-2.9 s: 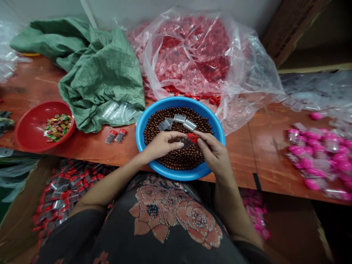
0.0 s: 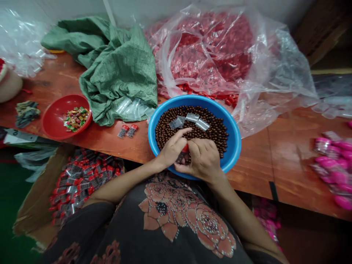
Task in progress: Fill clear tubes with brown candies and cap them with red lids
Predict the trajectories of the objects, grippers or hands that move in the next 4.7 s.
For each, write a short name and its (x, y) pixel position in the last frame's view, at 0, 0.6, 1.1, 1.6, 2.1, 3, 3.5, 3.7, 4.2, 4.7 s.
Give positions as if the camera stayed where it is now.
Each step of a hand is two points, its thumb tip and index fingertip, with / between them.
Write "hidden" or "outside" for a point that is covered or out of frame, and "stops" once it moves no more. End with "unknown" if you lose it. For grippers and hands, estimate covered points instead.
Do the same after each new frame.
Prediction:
clear plastic tube: (183, 156) hidden hidden (134, 136) stops
red lid: (185, 147) hidden hidden (138, 132) stops
clear plastic tube: (175, 124) (175, 124) (180, 118) (184, 140) (201, 145) (207, 134) (200, 135) (199, 137) (197, 137) (198, 140)
red lid: hidden hidden hidden hidden (259, 123) (228, 130) (209, 123) (201, 126) (200, 129) (209, 129)
left hand: (187, 138)/(192, 130) (139, 126)/(140, 127) (176, 122)/(180, 124) (181, 142)/(185, 141) (199, 149)/(199, 147) (206, 144)/(212, 134) (199, 143)/(204, 134) (197, 143)/(203, 137) (198, 144)/(203, 136) (194, 145)/(200, 137)
right hand: (175, 160)/(181, 144) (244, 115)/(242, 113) unknown

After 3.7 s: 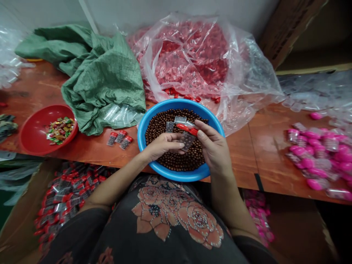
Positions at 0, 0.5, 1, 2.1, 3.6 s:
clear plastic tube: (186, 140) (185, 141) (185, 143) (182, 153) (169, 160)
red lid: (188, 129) (186, 133) (194, 132) (186, 145) (172, 152)
left hand: (185, 147)/(191, 139) (186, 147)/(190, 138) (183, 149)/(188, 140) (182, 143)/(187, 148) (176, 142)/(183, 137)
right hand: (197, 131)/(197, 121) (197, 135)/(197, 124) (193, 139)/(200, 125) (175, 159)/(189, 133) (168, 166)/(169, 147)

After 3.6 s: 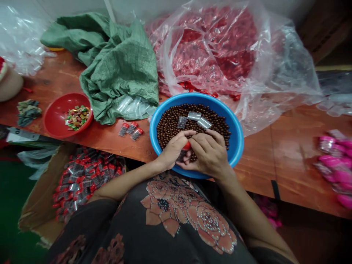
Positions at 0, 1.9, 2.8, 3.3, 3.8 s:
clear plastic tube: (183, 154) (129, 129) stops
red lid: (187, 146) (133, 124) stops
clear plastic tube: (182, 122) (191, 127) (208, 139) (204, 140) (196, 131)
red lid: hidden (240, 116) (278, 150) (263, 151) (234, 126)
left hand: (192, 136)/(199, 133) (190, 128)/(190, 125) (205, 143)/(208, 138) (201, 144)/(207, 138) (197, 138)/(200, 128)
right hand: (180, 160)/(183, 141) (235, 112)/(234, 114) (266, 151)/(290, 138) (252, 150)/(263, 136) (230, 129)/(225, 121)

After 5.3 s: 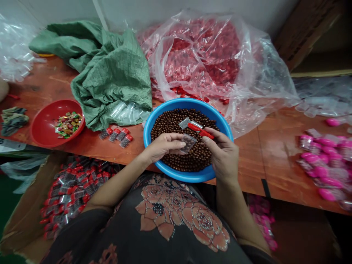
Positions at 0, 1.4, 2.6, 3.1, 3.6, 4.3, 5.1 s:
clear plastic tube: (188, 143) (184, 153) (158, 142) hidden hidden hidden hidden
red lid: (205, 133) (185, 144) (161, 135) hidden hidden hidden hidden
clear plastic tube: (185, 123) (185, 123) (185, 123) (185, 123) (186, 121) (186, 138) (203, 136)
red lid: hidden hidden hidden hidden hidden (266, 141) (240, 143)
left hand: (187, 145)/(191, 139) (174, 127)/(192, 142) (154, 127)/(155, 128) (113, 133)/(114, 133) (185, 124)/(184, 121) (186, 140)/(187, 138) (199, 140)/(201, 137)
right hand: (204, 138)/(207, 128) (180, 156)/(185, 140) (183, 156)/(198, 130) unknown

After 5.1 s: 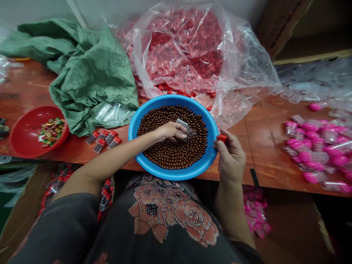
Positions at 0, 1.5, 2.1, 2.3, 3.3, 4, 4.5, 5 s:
clear plastic tube: (189, 133) (172, 142) (172, 145) (172, 146) (163, 155) (162, 154) (156, 159) hidden
red lid: (222, 137) (185, 136) (177, 139) (176, 140) (169, 148) (164, 146) (159, 148) hidden
left hand: (185, 137)/(187, 134) (171, 148)/(176, 138) (172, 150)/(176, 141) (172, 152)/(176, 144) (163, 132)/(174, 151) (164, 138)/(172, 145) (154, 137)/(163, 140) (112, 138)/(106, 132)
right hand: (216, 142)/(221, 130) (181, 142)/(181, 126) (169, 152)/(174, 130) (168, 153)/(171, 133) (174, 147)/(184, 133) (157, 160)/(164, 143) (152, 162)/(157, 141) unknown

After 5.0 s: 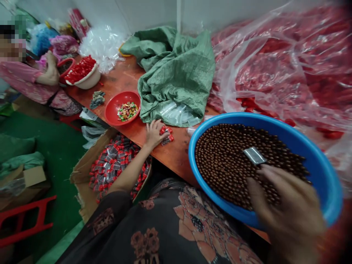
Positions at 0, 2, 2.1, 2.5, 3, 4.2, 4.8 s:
clear plastic tube: (255, 156) (261, 153) (262, 150) (243, 152) (274, 168) (266, 166) (258, 162)
red lid: hidden hidden hidden outside outside (310, 169) (281, 163)
left hand: (168, 133)/(165, 125) (271, 160)/(243, 162) (275, 159)/(251, 156) (245, 159)/(249, 156) (269, 170)/(270, 166) (271, 179)/(277, 168) (257, 169)/(267, 160)

